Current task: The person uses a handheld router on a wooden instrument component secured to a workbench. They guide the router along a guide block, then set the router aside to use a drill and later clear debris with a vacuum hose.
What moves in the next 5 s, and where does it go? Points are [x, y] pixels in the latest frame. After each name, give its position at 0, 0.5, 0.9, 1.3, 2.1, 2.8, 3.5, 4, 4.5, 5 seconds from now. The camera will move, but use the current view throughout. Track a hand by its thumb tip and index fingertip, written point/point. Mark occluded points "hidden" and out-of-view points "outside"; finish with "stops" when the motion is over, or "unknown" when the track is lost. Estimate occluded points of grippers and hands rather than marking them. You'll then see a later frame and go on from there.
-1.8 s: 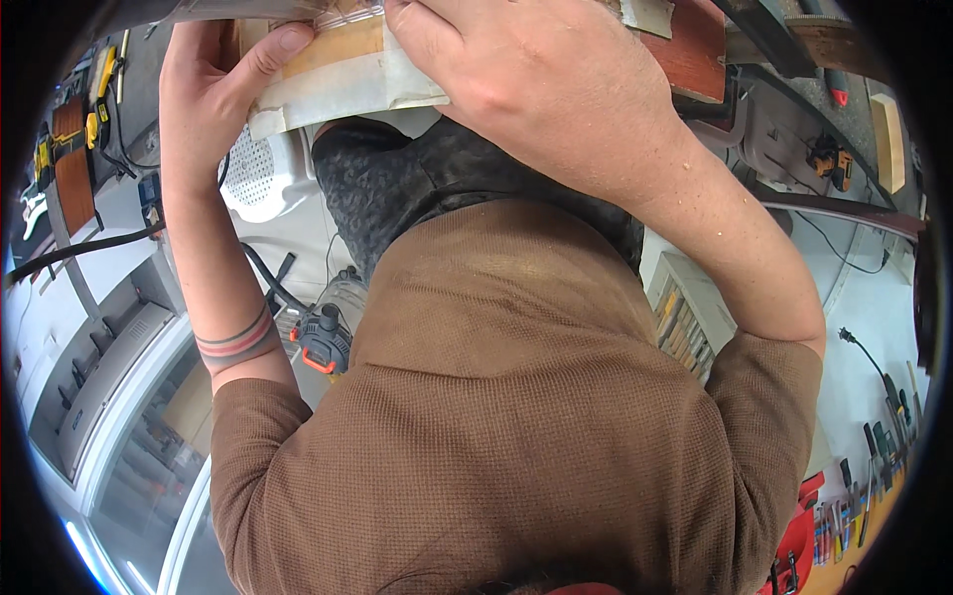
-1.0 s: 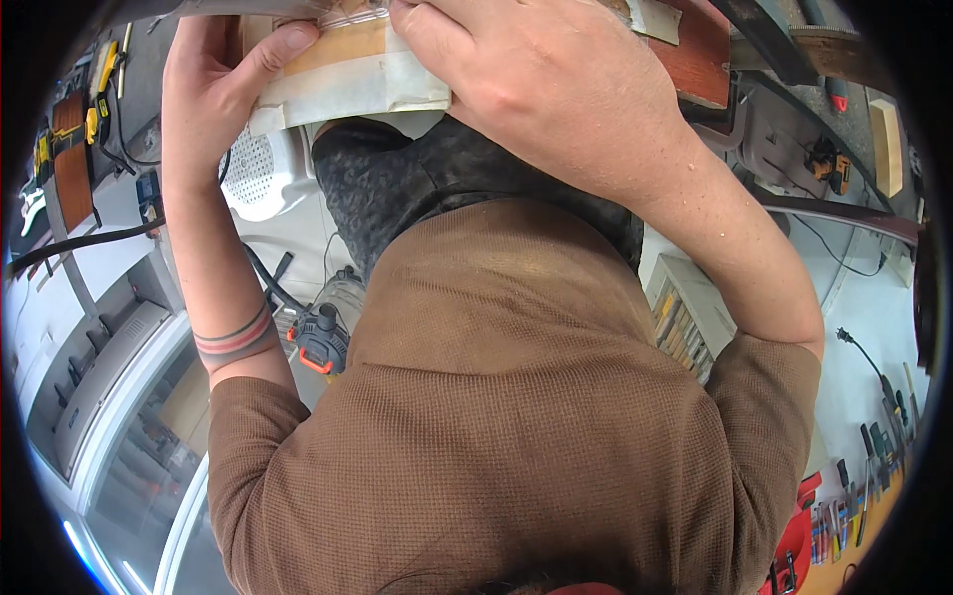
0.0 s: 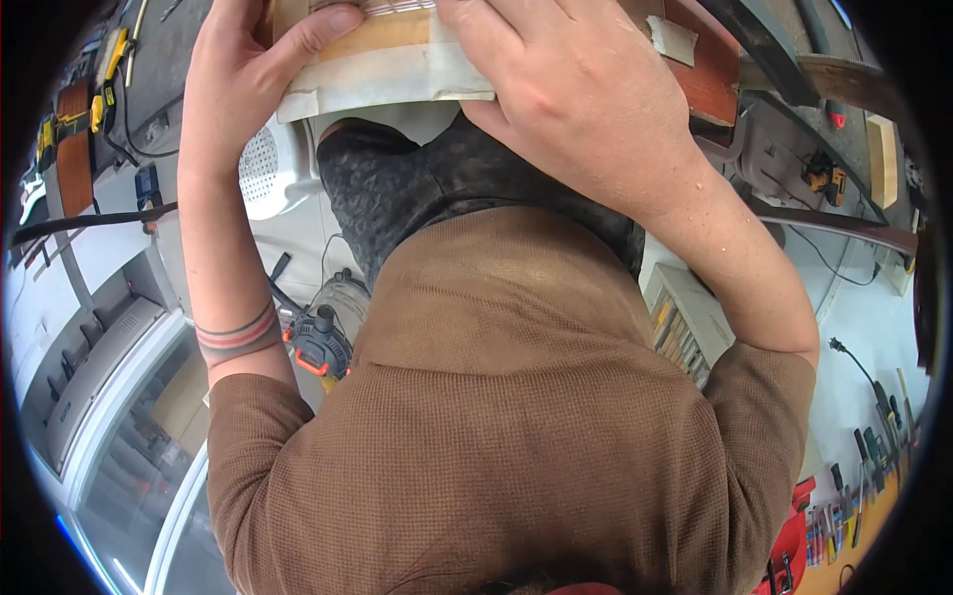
grey trim router with clear base plate: [375, 27] [366, 24] [366, 16] outside outside outside outside outside hidden hidden
left hand: [343, 10]/outside [359, 10]/outside [331, 19]/outside outside outside outside outside stops
right hand: [481, 48]/outside [472, 47]/outside [475, 55]/outside [423, 62]/outside [410, 33]/outside [418, 89]/outside unknown

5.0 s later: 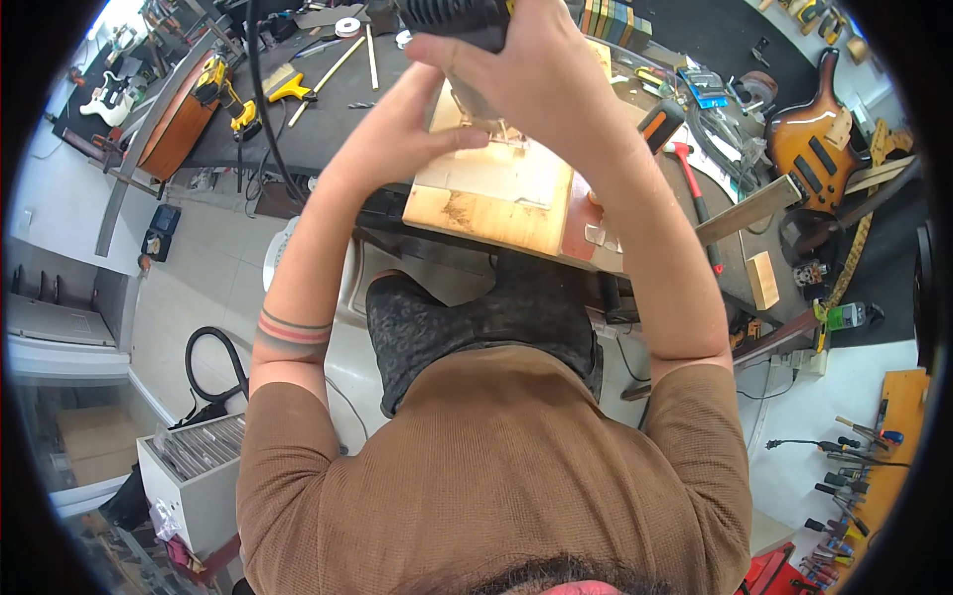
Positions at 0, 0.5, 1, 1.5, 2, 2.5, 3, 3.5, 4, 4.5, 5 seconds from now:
grey trim router with clear base plate: [476, 59] [307, 41] [232, 41] [322, 34] [380, 76] [382, 85] [375, 82] stops
yellow and black cordless drill: [223, 89] [223, 89] [223, 89] [223, 89] [223, 89] [223, 89] [223, 89] [223, 89] [217, 89] [161, 177] [338, 346]
left hand: [485, 140]/[468, 60] [297, 4]/outside [251, 36]/[245, 1] [323, 47]/[338, 1] [375, 81]/[406, 64] [373, 93]/[401, 80] [363, 121]/[389, 76] [356, 299]/[370, 287] [238, 80]/[226, 83] [194, 169]/[167, 146] [374, 336]/[347, 295]
right hand: [427, 32]/outside [188, 30]/outside [573, 333]/[557, 339] [571, 334]/[566, 333] [548, 328]/[542, 321] [556, 331]/[551, 325] [546, 325]/[544, 321] [545, 322]/[546, 322] [550, 328]/[546, 328] [365, 218]/[317, 190] [393, 300]/[374, 283]

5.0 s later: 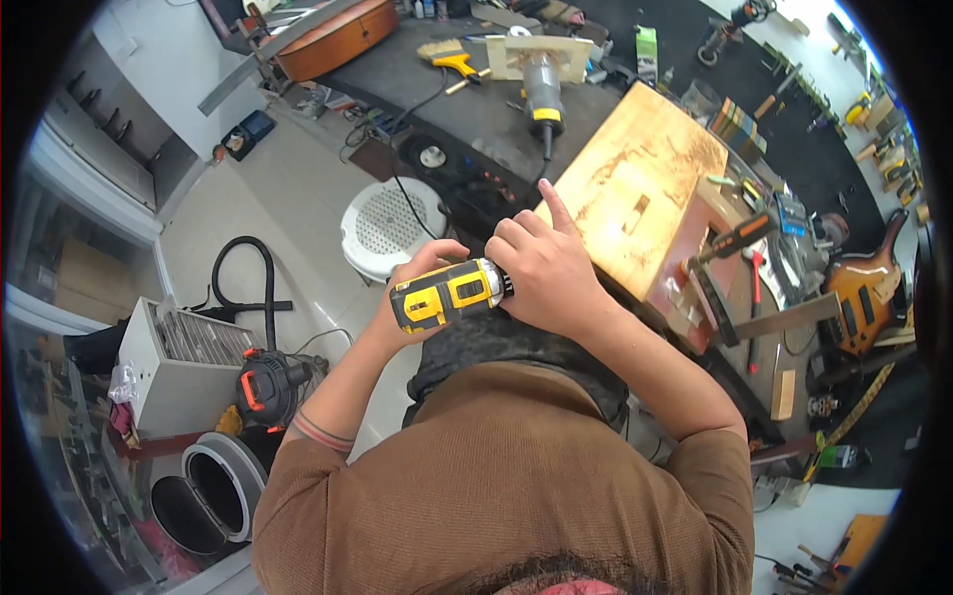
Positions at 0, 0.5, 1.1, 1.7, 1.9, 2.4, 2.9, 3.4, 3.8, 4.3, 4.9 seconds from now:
yellow and black cordless drill: [447, 293] [488, 313] [512, 323] [519, 326] [512, 325] [520, 357] [519, 373] [438, 287] [403, 88] [398, 84] [408, 80]
left hand: [469, 303]/[464, 256] [493, 322]/[510, 281] [505, 327]/[529, 291] [511, 332]/[524, 302] [515, 337]/[522, 308] [515, 368]/[547, 321] [521, 393]/[560, 359] [441, 325]/[452, 279] [399, 104]/[391, 64] [398, 86]/[409, 64] [431, 62]/[419, 68]
right hand: [506, 279]/[502, 255] [540, 301]/[540, 286] [562, 345]/[556, 309] [545, 344]/[548, 294] [539, 342]/[549, 296] [578, 374]/[584, 362] [552, 409]/[553, 407] [554, 359]/[566, 346] [559, 324]/[565, 332] [550, 295]/[558, 293] [514, 311]/[511, 298]

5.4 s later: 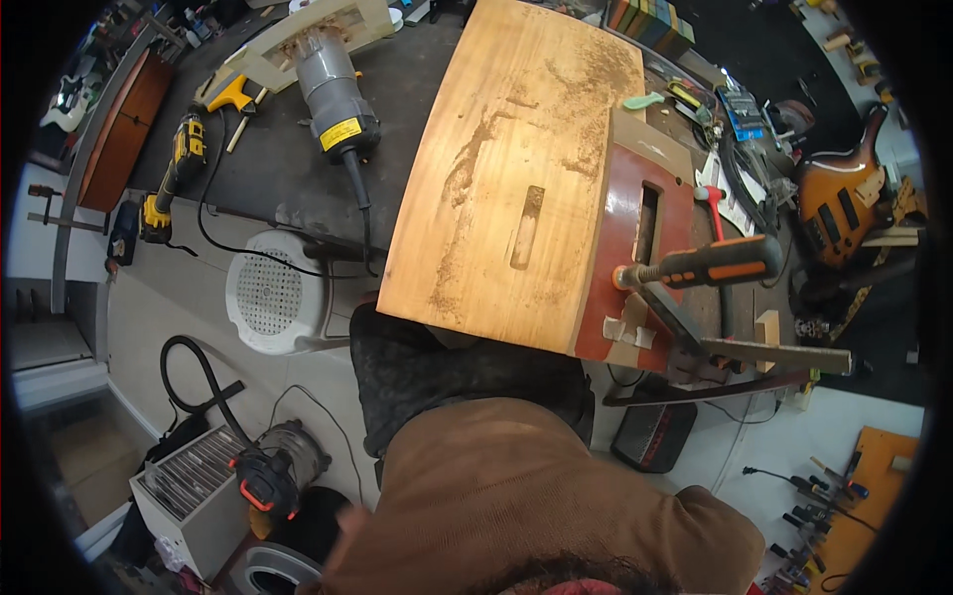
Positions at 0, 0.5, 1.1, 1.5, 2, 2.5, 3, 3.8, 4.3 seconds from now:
left hand: [350, 503]/[346, 498] [336, 513]/[331, 509] [297, 368]/[295, 367] [297, 329]/[300, 322] [734, 315]/[755, 287] [753, 268]/[749, 234] [765, 243]/[751, 223] [741, 277]/[740, 218] [719, 259]/[722, 207]
right hand: [597, 478]/[599, 477] [592, 448]/[592, 447] [559, 448]/[561, 450] [637, 411]/[629, 420] [807, 361]/[766, 317] [812, 362]/[769, 336] [809, 351]/[767, 327] [803, 343]/[761, 325] [802, 340]/[760, 324]

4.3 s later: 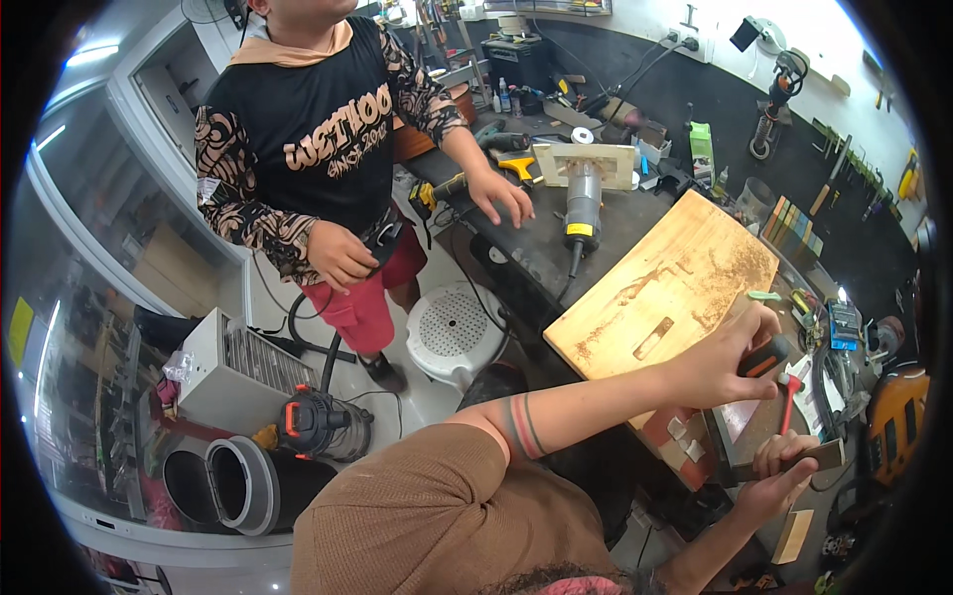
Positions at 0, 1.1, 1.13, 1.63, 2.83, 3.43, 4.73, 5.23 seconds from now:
bar clamp with orange and black handle: [721, 446] [721, 438] [719, 435] [722, 442] [779, 585] [842, 479] [832, 439] [832, 439]
reddish-brown slotted guide block: [692, 424] [692, 424] [692, 424] [692, 424] [692, 424] [692, 424] [692, 424] [721, 385]
left hand: [763, 379]/[769, 335] [773, 373]/[755, 332] [771, 371]/[755, 330] [769, 349]/[772, 333] unknown

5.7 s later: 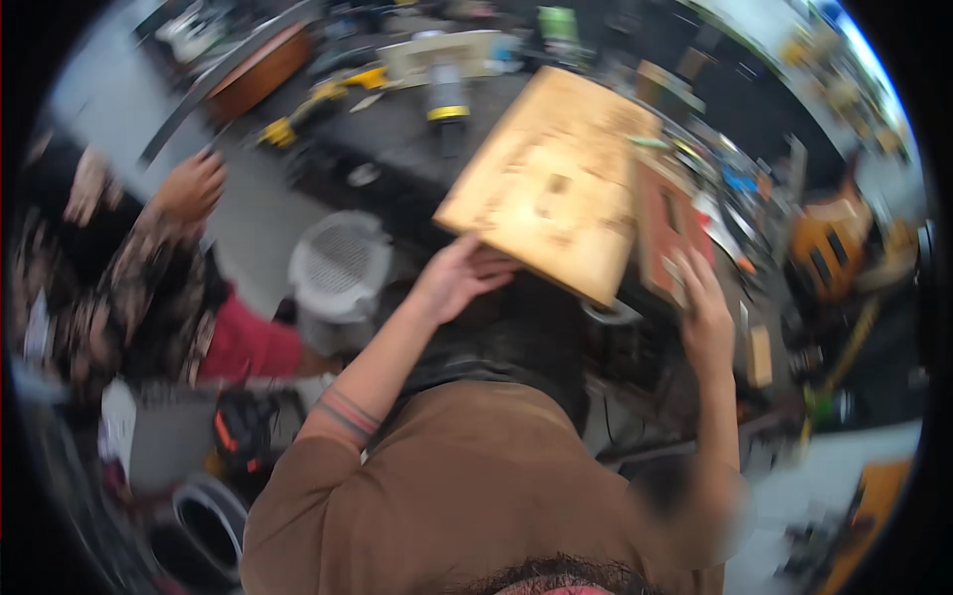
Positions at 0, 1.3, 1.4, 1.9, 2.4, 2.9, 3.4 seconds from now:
light wooden board with routed slot: [554, 176] [530, 182] stops
reddish-brown slotted guide block: [670, 226] [625, 245] [625, 245] hidden hidden hidden hidden
black vacuum hose: hidden [182, 351] [182, 351] [180, 307] [211, 299] [238, 276] [223, 276]
grey and orange canister vacuum: [253, 424] [236, 426] [235, 422] [240, 428] [249, 432] [271, 445] [271, 445]
left hand: [476, 233]/[502, 236] [271, 422]/[265, 417] [275, 425]/[267, 419] [244, 385]/[235, 379] [292, 396]/[277, 390] [335, 397]/[332, 390] [332, 420]/[334, 409]
right hand: [698, 302]/[684, 256] [536, 331]/[525, 327] [542, 339]/[530, 333] [522, 308]/[514, 309] [474, 311]/[467, 313] [323, 345]/[333, 337] [255, 305]/[257, 314]

